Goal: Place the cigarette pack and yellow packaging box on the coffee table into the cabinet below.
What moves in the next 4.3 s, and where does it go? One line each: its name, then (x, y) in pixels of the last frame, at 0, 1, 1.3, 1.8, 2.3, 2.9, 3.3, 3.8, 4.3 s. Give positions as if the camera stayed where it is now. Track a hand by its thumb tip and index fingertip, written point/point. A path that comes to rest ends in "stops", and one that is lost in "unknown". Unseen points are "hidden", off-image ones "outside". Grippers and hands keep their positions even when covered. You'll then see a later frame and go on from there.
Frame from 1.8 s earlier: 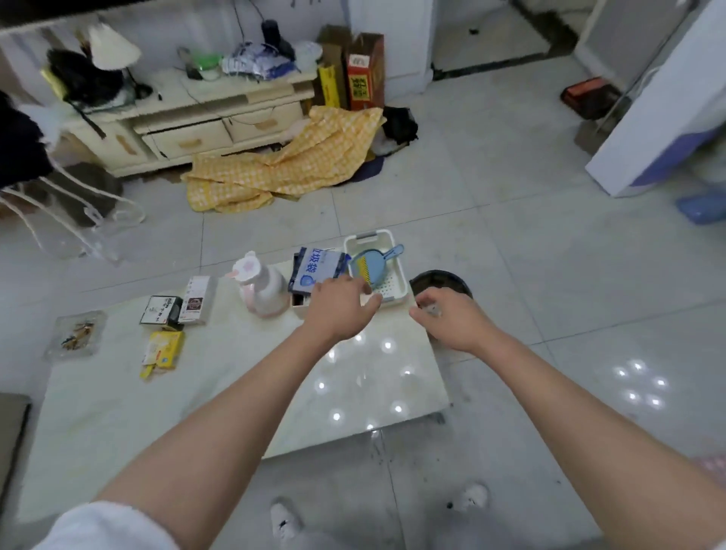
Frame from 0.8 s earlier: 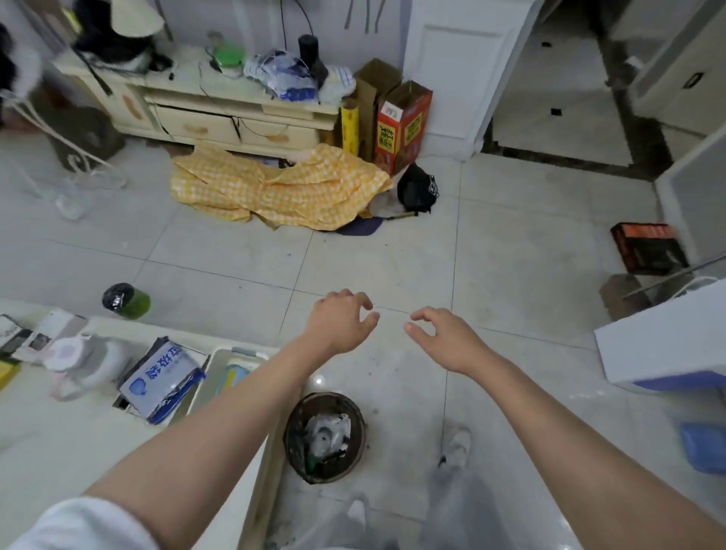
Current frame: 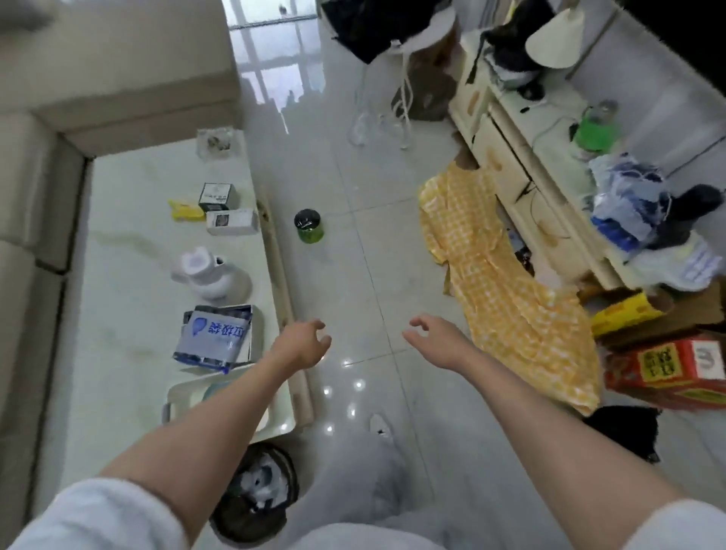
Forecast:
blue and white pack of garbage bags: (214, 338) (214, 338) (214, 338) (213, 334) (215, 324) (294, 320) (284, 323) (285, 333) (299, 308)
cream drawer with wooden handle: hidden (288, 333) (288, 333) (288, 333) (288, 333) (288, 333) (284, 315) (312, 318) (327, 312)
left hand: (329, 337)/(319, 325) (253, 306)/(223, 314) (252, 309)/(222, 326) (243, 315)/(220, 325) (230, 317)/(228, 316) (306, 316)/(307, 313) (298, 322)/(293, 320) (299, 335)/(297, 329) (309, 312)/(309, 308)
right hand: (405, 333)/(412, 326) (275, 283)/(264, 278) (270, 308)/(255, 305) (278, 317)/(252, 308) (278, 315)/(252, 307) (303, 321)/(296, 323) (303, 332)/(288, 335) (320, 326)/(316, 327) (301, 283)/(295, 297)

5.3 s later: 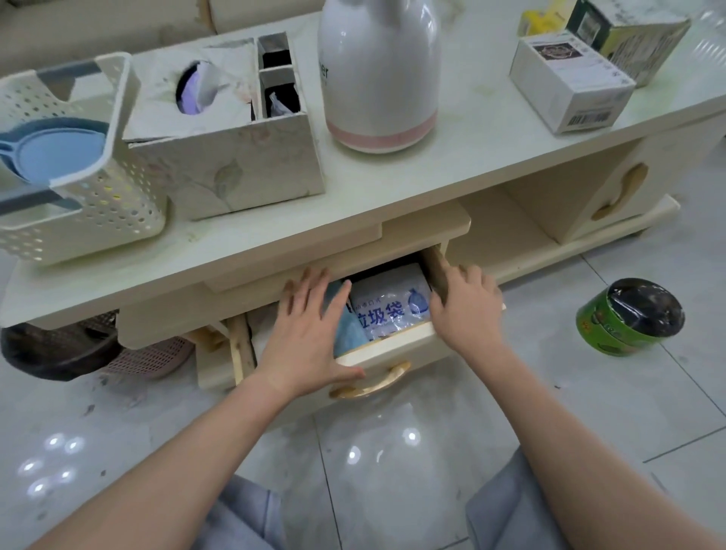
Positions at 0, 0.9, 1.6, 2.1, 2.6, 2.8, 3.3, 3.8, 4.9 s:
cream drawer with wooden handle: (369, 369) (349, 302) (358, 293) stops
cream cabinet door with wooden handle: (644, 181) (644, 181) (644, 181) (642, 179) (717, 193) outside outside stops
green can with black top: (630, 316) (630, 316) (630, 316) (630, 316) (630, 316) (630, 316) (630, 316) (639, 292) (626, 174)
left hand: (368, 373)/(343, 279) (291, 307)/(310, 282) (576, 157)/(599, 51) (579, 151)/(592, 61) (575, 153)/(589, 56) (575, 154)/(585, 61) (570, 155)/(583, 62) (571, 153)/(584, 60) (576, 150)/(586, 59)
right hand: (438, 296)/(450, 277) (430, 266)/(421, 232) (629, 200)/(663, 192) (601, 185)/(635, 187) (698, 229)/(709, 228) outside (706, 280)/(718, 288) (675, 298)/(673, 307) (625, 217)/(628, 215)

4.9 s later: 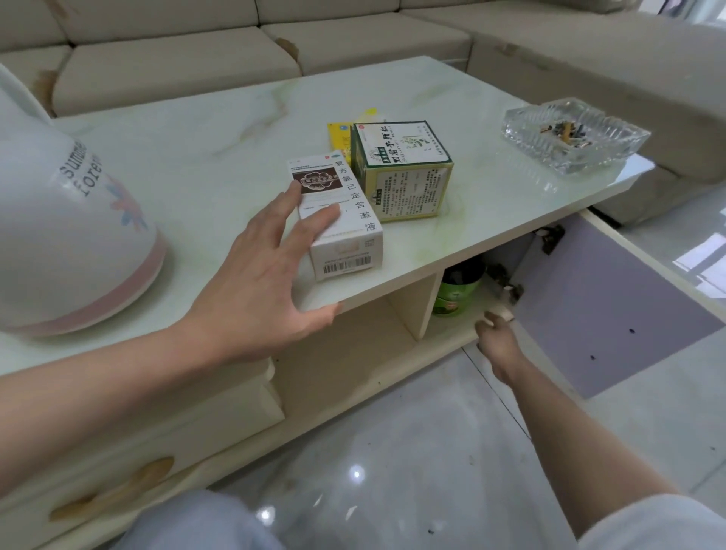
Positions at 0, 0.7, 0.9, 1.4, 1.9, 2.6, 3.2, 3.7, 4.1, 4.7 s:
cream cabinet door with wooden handle: (613, 302) (564, 307) (501, 288) (493, 283) stops
long white box with brown emblem: (337, 214) (337, 214) (337, 214) (337, 214) (300, 218) (399, 324) (354, 386) (352, 354) stops
green and white box: (400, 169) (400, 169) (400, 169) (400, 169) (392, 168) (500, 302) (393, 358) (390, 328) stops
left hand: (339, 308)/(333, 204) (339, 310)/(329, 204) (342, 311)/(329, 200) (347, 309)/(330, 207) (298, 229)/(277, 217) (400, 377)/(390, 308) (344, 398)/(354, 394) (357, 378)/(348, 346) (439, 304)/(444, 281) (329, 239)/(332, 226)
right hand: (478, 323)/(485, 316) (544, 357)/(564, 357) (461, 332)/(493, 318) (492, 280)/(495, 278) (398, 156)/(408, 179) (509, 332)/(518, 313) (402, 358)/(401, 355) (422, 343)/(426, 336) (500, 219)/(503, 235) (340, 172)/(374, 150)

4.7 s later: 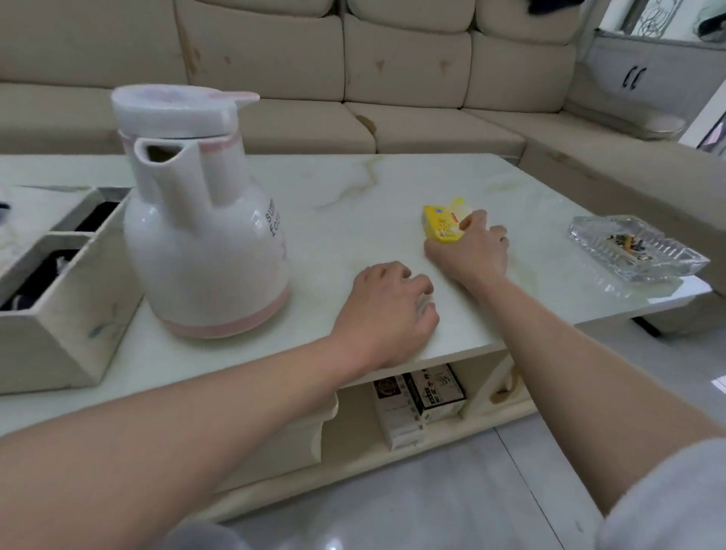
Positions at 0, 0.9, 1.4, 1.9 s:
small yellow box: (447, 222) (439, 391) (434, 383) (485, 354)
left hand: (429, 300)/(427, 289) (437, 299)/(425, 289) (439, 300)/(426, 287) (451, 317)/(431, 299)
right hand: (431, 243)/(461, 230) (428, 421)/(460, 397) (424, 406)/(450, 385) (532, 411)/(531, 382)

